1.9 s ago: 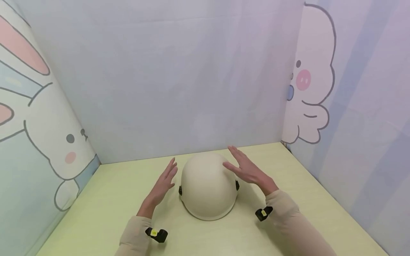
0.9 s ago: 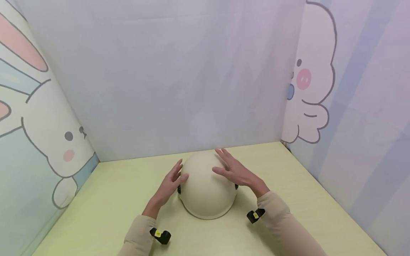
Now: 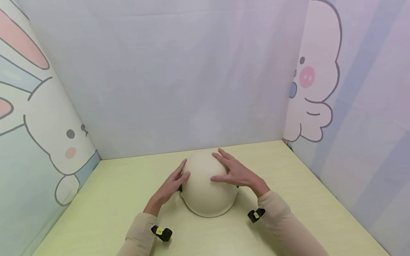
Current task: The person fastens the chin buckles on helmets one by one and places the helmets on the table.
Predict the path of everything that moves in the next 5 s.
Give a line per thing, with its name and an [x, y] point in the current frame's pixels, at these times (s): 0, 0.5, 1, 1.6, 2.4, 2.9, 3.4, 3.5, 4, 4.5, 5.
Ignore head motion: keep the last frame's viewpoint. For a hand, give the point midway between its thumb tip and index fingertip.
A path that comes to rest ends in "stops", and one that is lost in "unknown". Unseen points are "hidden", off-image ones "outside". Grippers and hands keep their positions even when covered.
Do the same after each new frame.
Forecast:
cream helmet with black chin straps: [209, 183] [209, 182] [209, 181] [210, 181] [210, 180] [211, 179] [211, 177] [211, 177] [211, 176] stops

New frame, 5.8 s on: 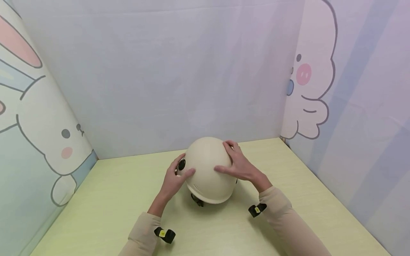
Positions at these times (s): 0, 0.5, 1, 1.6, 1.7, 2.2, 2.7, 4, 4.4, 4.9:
cream helmet with black chin straps: [210, 170] [209, 170] [207, 168] [207, 167] [207, 167] [207, 166] [207, 165] [207, 164] stops

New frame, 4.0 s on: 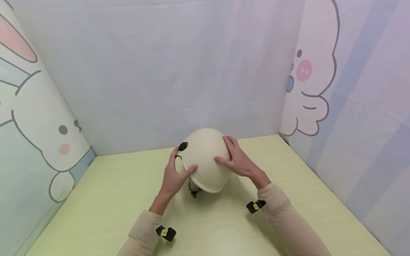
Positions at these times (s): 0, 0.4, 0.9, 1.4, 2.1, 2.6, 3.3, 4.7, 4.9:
left hand: [186, 157] [186, 157] [188, 157] [190, 159] [196, 163] [200, 164] stops

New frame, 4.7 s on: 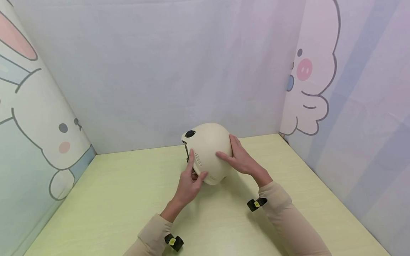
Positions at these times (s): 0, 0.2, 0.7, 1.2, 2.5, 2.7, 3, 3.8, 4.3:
right hand: [222, 142] [222, 142] [223, 141] [222, 141] [214, 145] stops

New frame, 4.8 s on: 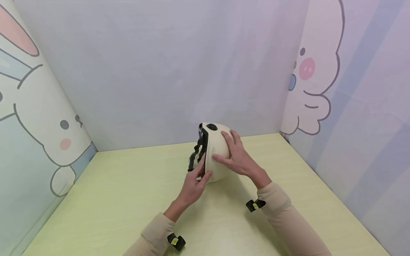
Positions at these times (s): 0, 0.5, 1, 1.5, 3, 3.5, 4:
left hand: [209, 164] [210, 165] [210, 165] [211, 165] [193, 167] [196, 171] [196, 170]

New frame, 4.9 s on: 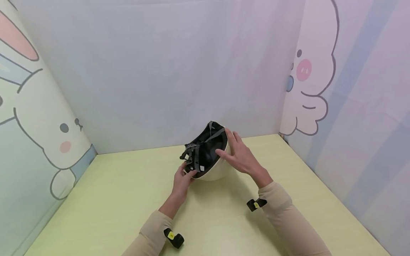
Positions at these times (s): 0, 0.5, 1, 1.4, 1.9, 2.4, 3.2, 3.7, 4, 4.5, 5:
cream helmet with black chin straps: [209, 152] [208, 153] [207, 154] [207, 155] [207, 157] [208, 159] [207, 162] stops
left hand: [190, 168] [188, 166] [187, 165] [187, 165] [184, 163] stops
right hand: [222, 140] [222, 140] [223, 142] [225, 142] [227, 145] [228, 146] [226, 153] stops

